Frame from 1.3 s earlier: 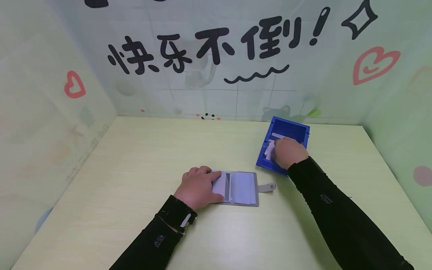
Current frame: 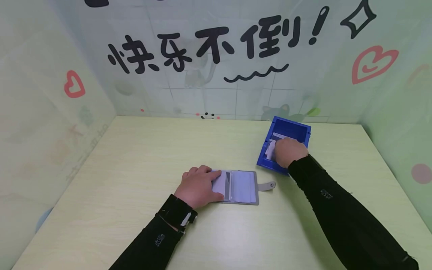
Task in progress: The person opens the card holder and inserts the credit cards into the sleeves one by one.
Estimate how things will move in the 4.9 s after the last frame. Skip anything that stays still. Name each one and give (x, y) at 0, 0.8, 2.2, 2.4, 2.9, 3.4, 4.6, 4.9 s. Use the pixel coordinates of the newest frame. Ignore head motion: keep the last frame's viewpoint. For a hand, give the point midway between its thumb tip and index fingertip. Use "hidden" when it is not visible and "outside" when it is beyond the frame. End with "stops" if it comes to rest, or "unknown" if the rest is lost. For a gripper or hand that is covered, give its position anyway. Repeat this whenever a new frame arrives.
pale pink floral card: (272, 151) (272, 151) (272, 150) (272, 151) (274, 150) (277, 147) (247, 170) (243, 174)
right hand: (274, 152) (273, 150) (271, 149) (271, 150) (270, 146) (275, 142) (246, 163) (241, 169)

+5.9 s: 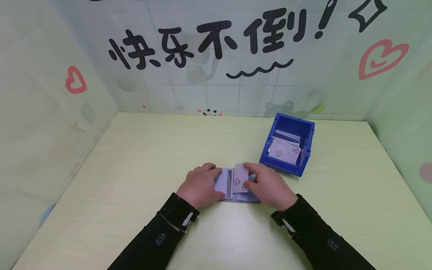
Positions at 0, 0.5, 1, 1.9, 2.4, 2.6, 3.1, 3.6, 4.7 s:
pale pink floral card: (240, 178) (241, 177) (242, 176) (236, 182) (232, 183) (231, 182) (228, 182) stops
right hand: (239, 172) (239, 171) (239, 171) (235, 178) (233, 181) (232, 182) (229, 186) (223, 189) (227, 182)

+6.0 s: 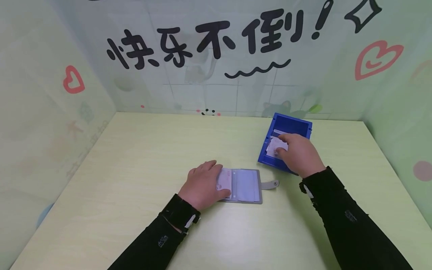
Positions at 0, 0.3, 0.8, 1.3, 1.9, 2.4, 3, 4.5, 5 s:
pale pink floral card: (277, 148) (277, 148) (277, 148) (277, 148) (277, 148) (277, 148) (274, 147) (289, 140) (290, 146)
right hand: (272, 144) (272, 146) (274, 147) (272, 145) (272, 147) (273, 145) (271, 144) (281, 139) (278, 143)

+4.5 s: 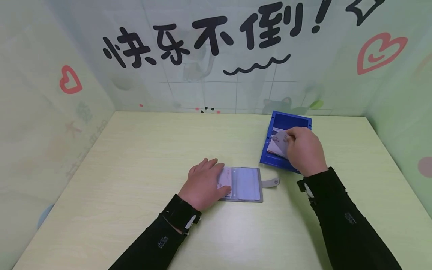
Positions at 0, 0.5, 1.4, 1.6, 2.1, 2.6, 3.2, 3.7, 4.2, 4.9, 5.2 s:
pale pink floral card: (281, 141) (278, 148) (239, 170) (235, 171) (228, 180) (231, 181) (235, 181) (242, 183) (245, 182) stops
left hand: (223, 175) (224, 172) (229, 164) (226, 163) (221, 170) (223, 172) (227, 173) (232, 176) stops
right hand: (281, 136) (278, 141) (243, 164) (244, 167) (245, 179) (245, 180) (245, 179) (246, 178) (247, 176) (248, 172) (247, 171)

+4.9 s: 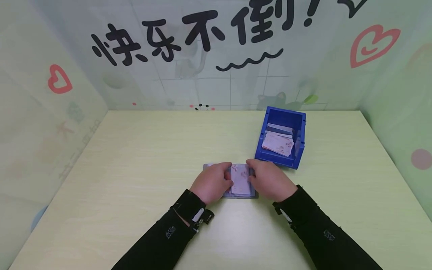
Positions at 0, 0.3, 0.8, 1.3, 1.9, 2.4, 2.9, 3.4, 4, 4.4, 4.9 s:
pale pink floral card: (240, 179) (240, 179) (240, 180) (239, 180) (240, 180) (239, 178) (236, 178) (233, 178) (230, 179) (222, 177) (219, 178)
left hand: (229, 171) (228, 171) (229, 172) (228, 171) (215, 171) (215, 172) (216, 173) (216, 173) (216, 173) (213, 172) (211, 169)
right hand: (242, 169) (241, 168) (241, 167) (240, 168) (240, 168) (238, 165) (233, 165) (229, 168) (225, 171) (224, 173) (223, 181)

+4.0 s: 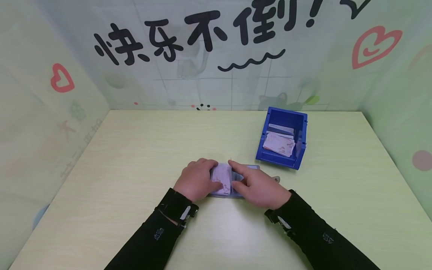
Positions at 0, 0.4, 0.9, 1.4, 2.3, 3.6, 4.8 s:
pale pink floral card: (231, 178) (223, 177) (220, 178) stops
pale pink floral card: (279, 145) (279, 145) (279, 145) (279, 145) (279, 145) (279, 145) (265, 140)
left hand: (217, 173) (214, 172) (212, 169) (213, 165) (217, 175) unknown
right hand: (226, 171) (225, 173) (224, 181) (224, 183) (252, 153) (274, 138) (272, 135)

